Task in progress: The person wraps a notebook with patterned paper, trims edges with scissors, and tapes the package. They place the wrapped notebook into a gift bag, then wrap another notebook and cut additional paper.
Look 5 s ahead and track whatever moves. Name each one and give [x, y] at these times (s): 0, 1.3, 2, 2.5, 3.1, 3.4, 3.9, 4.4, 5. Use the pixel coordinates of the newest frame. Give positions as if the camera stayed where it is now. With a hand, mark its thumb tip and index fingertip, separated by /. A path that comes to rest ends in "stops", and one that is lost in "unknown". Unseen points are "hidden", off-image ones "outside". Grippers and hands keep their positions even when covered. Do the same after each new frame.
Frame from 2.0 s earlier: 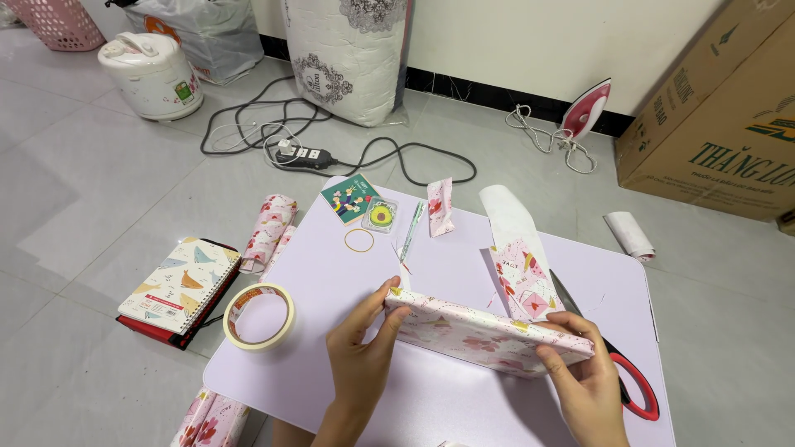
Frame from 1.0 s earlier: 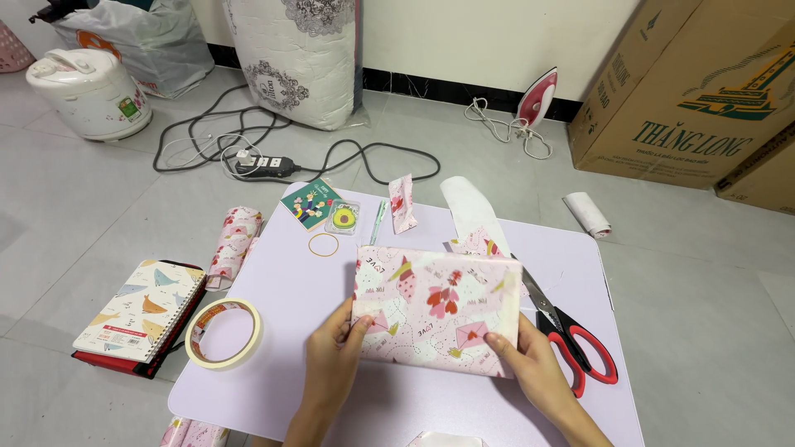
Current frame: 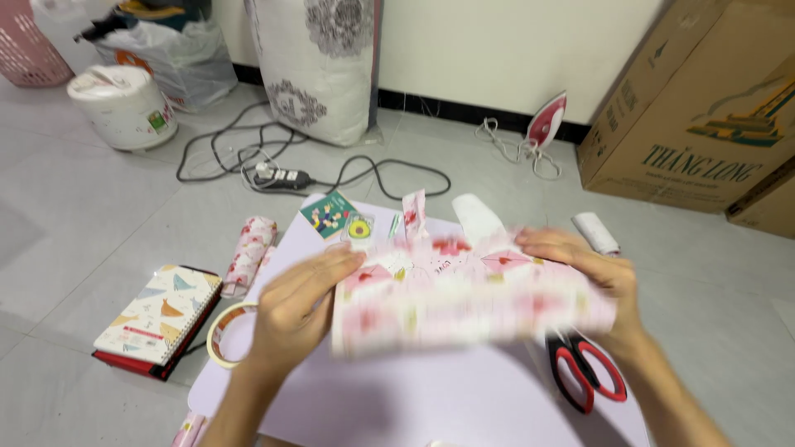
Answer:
notebook wrapped in pink patterned paper: [466, 286] [425, 203] [401, 292] [402, 288] [407, 289] [412, 286] [417, 289] [423, 268] [432, 310]
left hand: [338, 275]/[354, 257] [342, 210]/[357, 217] [347, 273]/[353, 267] [346, 292]/[353, 295] [348, 293]/[356, 291] [357, 296]/[360, 296] [365, 295]/[361, 302] [376, 314]/[375, 303] [397, 289]/[409, 284]
right hand: [544, 272]/[536, 250] [505, 206]/[481, 219] [454, 290]/[446, 283] [460, 284]/[448, 292] [468, 284]/[454, 290] [475, 284]/[460, 276] [481, 284]/[466, 278] [510, 275]/[468, 255] [458, 283]/[446, 277]

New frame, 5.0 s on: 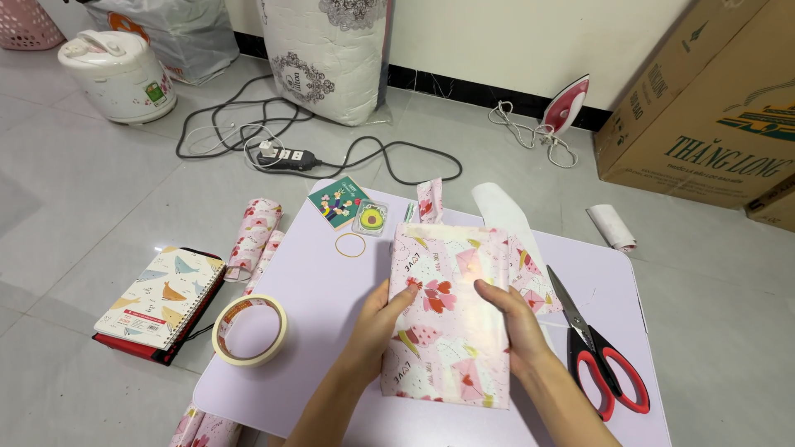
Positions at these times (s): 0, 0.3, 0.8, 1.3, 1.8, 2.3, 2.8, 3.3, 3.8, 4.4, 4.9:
left hand: [412, 289]/[424, 283] [414, 300]/[423, 295] [413, 302]/[423, 298] [389, 291]/[406, 293] [390, 292]/[409, 296] [390, 292]/[408, 295] [392, 293]/[409, 296] [408, 298]/[422, 294] [386, 289]/[411, 294] stops
right hand: [479, 284]/[463, 276] [473, 295]/[463, 287] [482, 292]/[468, 285] [492, 290]/[491, 268] [491, 288]/[488, 267] [491, 289]/[489, 268] [489, 289]/[490, 269] [489, 290]/[488, 268] [473, 303]/[451, 299] [493, 284]/[458, 284] [492, 286]/[459, 289]

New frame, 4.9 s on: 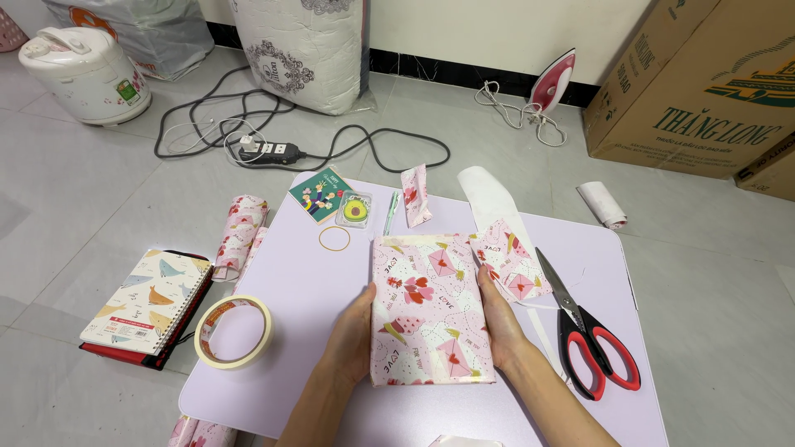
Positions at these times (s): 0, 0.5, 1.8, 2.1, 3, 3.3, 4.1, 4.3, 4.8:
notebook wrapped in pink patterned paper: [429, 307] [428, 303] [470, 315] [473, 326] [430, 307] [422, 304] stops
left hand: [371, 286]/[400, 287] [373, 282]/[400, 279] [404, 319]/[437, 304] [389, 313]/[422, 293] [333, 305]/[333, 288] [165, 307]/[113, 266] outside outside outside
right hand: [481, 272]/[449, 276] [479, 269]/[452, 270] [505, 289]/[480, 260] [509, 292]/[498, 266] [447, 298]/[464, 259] [351, 263]/[353, 206] outside outside outside

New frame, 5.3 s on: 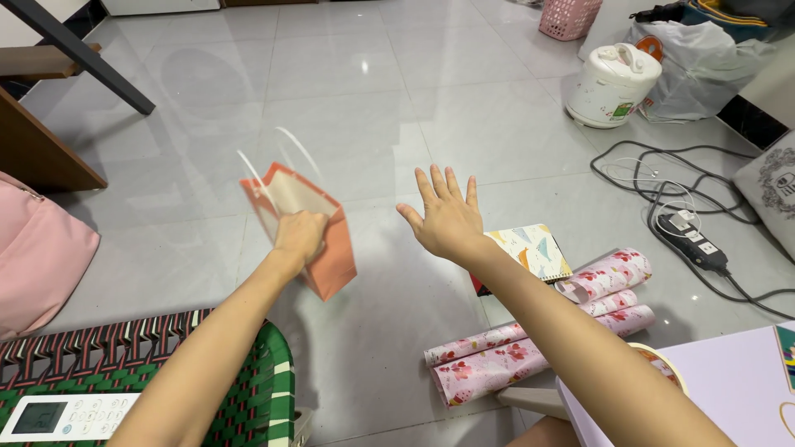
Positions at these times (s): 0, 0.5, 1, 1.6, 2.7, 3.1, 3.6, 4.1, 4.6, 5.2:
notebook wrapped in pink patterned paper: outside outside outside outside outside outside outside outside [602, 282] [439, 221]
coral gift bag with white handles: [302, 232] [478, 207] outside outside outside outside outside [602, 377] [426, 303] [407, 322]
left hand: [315, 236]/[317, 232] [454, 207]/[469, 209] outside outside outside outside outside [492, 413]/[544, 395] [396, 339]/[429, 334] [397, 324]/[418, 325]
right hand: [401, 208]/[421, 170] [550, 199]/[579, 150] outside outside outside outside outside outside [606, 185]/[588, 199] [487, 158]/[478, 174]

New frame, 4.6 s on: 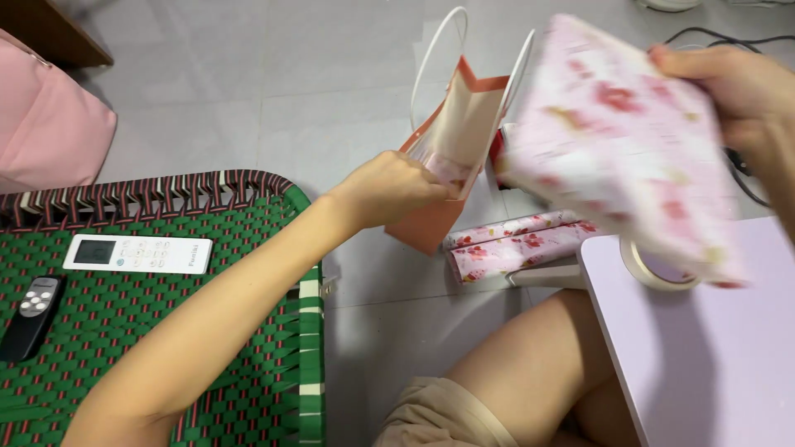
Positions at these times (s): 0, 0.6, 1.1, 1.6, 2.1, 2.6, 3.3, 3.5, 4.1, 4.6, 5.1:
notebook wrapped in pink patterned paper: [627, 149] [470, 84] [428, 134] [426, 152] [453, 168] [501, 165] [445, 178] [455, 177] [441, 169] [445, 169] [454, 159]
coral gift bag with white handles: [450, 161] [427, 194] [425, 218] [416, 211] [416, 211] [416, 211] [416, 211] [438, 159] [430, 165] [439, 169] [446, 164]
left hand: [417, 196]/[448, 194] [417, 198]/[436, 200] [406, 210]/[415, 200] [383, 128]/[414, 132] [400, 138]/[409, 139] [374, 114]/[402, 137] [417, 166]/[428, 169] [421, 170]/[434, 177] [438, 167]/[452, 162] [435, 150]/[452, 165] [448, 162]/[439, 160]
right hand: [656, 51]/[632, 72] [530, 21]/[516, 44] [478, 80]/[475, 96] [473, 108]/[469, 126] [487, 124]/[483, 134] [505, 132]/[501, 148] [473, 130]/[475, 150] [467, 127]/[472, 158] [469, 159]/[439, 153] [471, 163]/[455, 162] [480, 152]/[461, 138]

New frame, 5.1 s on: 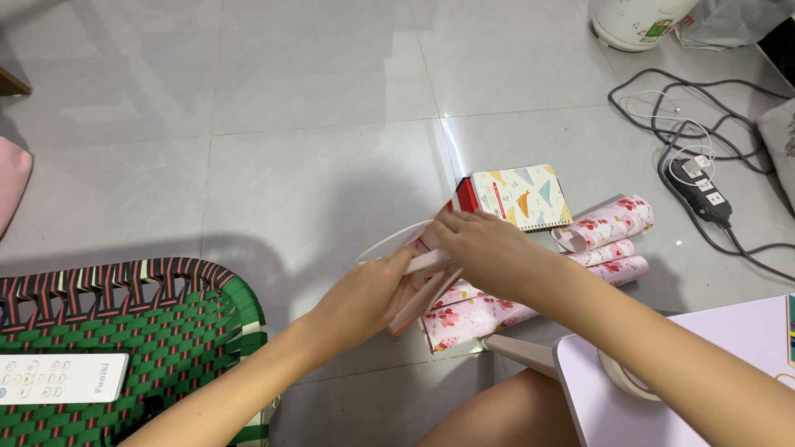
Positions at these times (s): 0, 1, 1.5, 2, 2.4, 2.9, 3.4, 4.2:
notebook wrapped in pink patterned paper: [426, 263] [428, 270] [422, 289] [416, 294] [422, 318] [426, 326] stops
coral gift bag with white handles: [416, 273] [411, 267] [406, 273] [414, 269] [414, 285] [416, 298] [416, 292] [421, 293]
left hand: [419, 278]/[407, 268] [417, 287]/[412, 270] [393, 289]/[400, 290] [408, 288]/[406, 279] [405, 308]/[398, 286] [411, 299]/[408, 272] [417, 289]/[420, 283] [413, 283]/[413, 277]
right hand: [460, 257]/[435, 237] [449, 275]/[440, 267] [448, 282]/[447, 279] [445, 286]/[436, 284] [451, 310]/[446, 307] [458, 320]/[442, 312] [459, 315]/[446, 307] [459, 321]/[447, 314]

